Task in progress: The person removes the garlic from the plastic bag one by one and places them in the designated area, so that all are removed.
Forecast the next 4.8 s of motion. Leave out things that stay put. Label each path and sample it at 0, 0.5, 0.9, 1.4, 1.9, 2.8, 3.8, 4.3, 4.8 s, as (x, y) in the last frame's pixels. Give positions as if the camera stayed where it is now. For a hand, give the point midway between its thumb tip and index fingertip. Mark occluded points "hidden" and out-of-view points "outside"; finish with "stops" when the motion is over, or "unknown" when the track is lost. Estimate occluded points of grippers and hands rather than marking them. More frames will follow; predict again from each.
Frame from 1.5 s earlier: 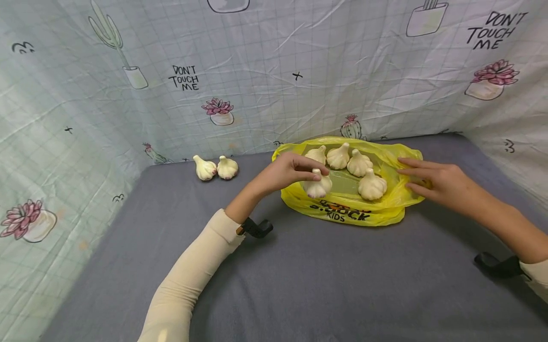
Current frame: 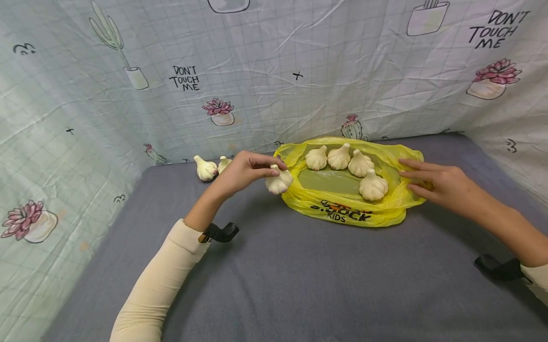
white garlic bulb: (278, 181) (274, 182) (267, 182) (262, 182) (257, 182) (251, 173) (249, 166) stops
left hand: (281, 171) (276, 172) (268, 173) (264, 173) (258, 173) (252, 164) (250, 158) stops

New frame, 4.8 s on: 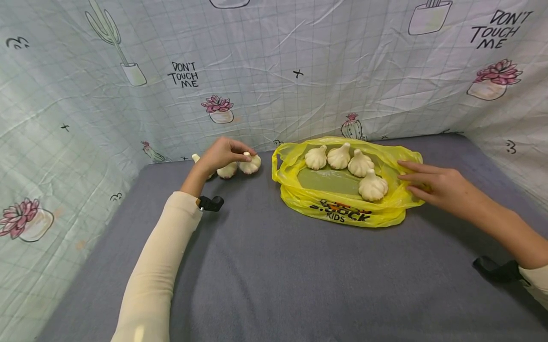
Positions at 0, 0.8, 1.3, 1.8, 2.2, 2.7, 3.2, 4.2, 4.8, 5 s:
left hand: (251, 157) (250, 157) (250, 158) (249, 158) (247, 157) (259, 151) (289, 155) (340, 166) (366, 172) (372, 173)

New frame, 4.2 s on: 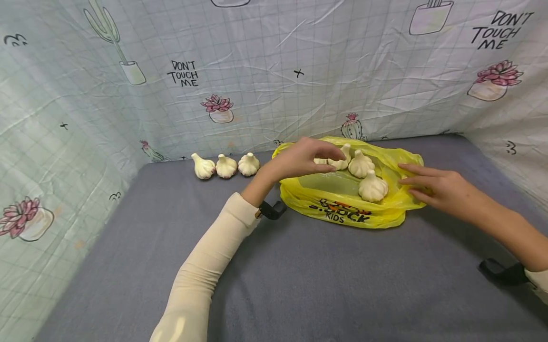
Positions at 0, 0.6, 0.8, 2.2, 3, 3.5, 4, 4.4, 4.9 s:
white garlic bulb: (372, 188) (372, 188) (372, 188) (378, 187) (374, 188) (371, 177) (347, 161) (329, 156) (316, 155)
left hand: (340, 167) (366, 172) (372, 173) (389, 173) (389, 178) (387, 164) (359, 147) (337, 141) (324, 139)

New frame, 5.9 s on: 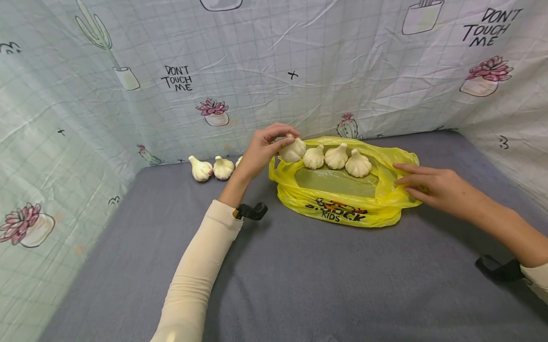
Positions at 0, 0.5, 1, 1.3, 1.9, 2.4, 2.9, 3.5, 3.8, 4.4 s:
white garlic bulb: (292, 150) (286, 152) (278, 158) (276, 159) (255, 159) (241, 162) (230, 177) (230, 178) (228, 182) (211, 191)
left hand: (294, 136) (289, 138) (281, 143) (276, 142) (255, 143) (239, 144) (233, 161) (228, 167) (226, 171) (209, 177)

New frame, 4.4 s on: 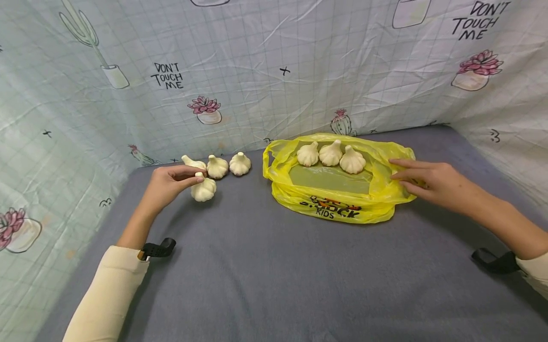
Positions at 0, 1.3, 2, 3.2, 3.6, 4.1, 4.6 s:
white garlic bulb: (203, 189) (190, 194) stops
left hand: (201, 176) (188, 183) (187, 179) (189, 167) (214, 164) (257, 160) (296, 154)

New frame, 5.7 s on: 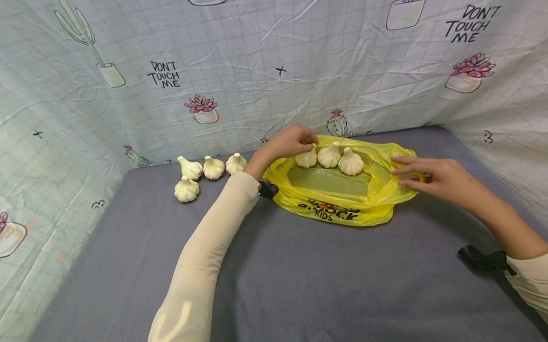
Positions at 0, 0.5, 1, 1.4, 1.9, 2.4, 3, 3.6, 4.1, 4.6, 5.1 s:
white garlic bulb: (306, 158) (306, 158) (304, 160) (303, 162) (299, 165) (293, 167) (285, 171) (265, 175) (250, 176) (240, 179) (229, 181)
left hand: (315, 145) (314, 147) (315, 151) (311, 151) (307, 156) (298, 156) (289, 161) (267, 162) (251, 165) (240, 168) (227, 169)

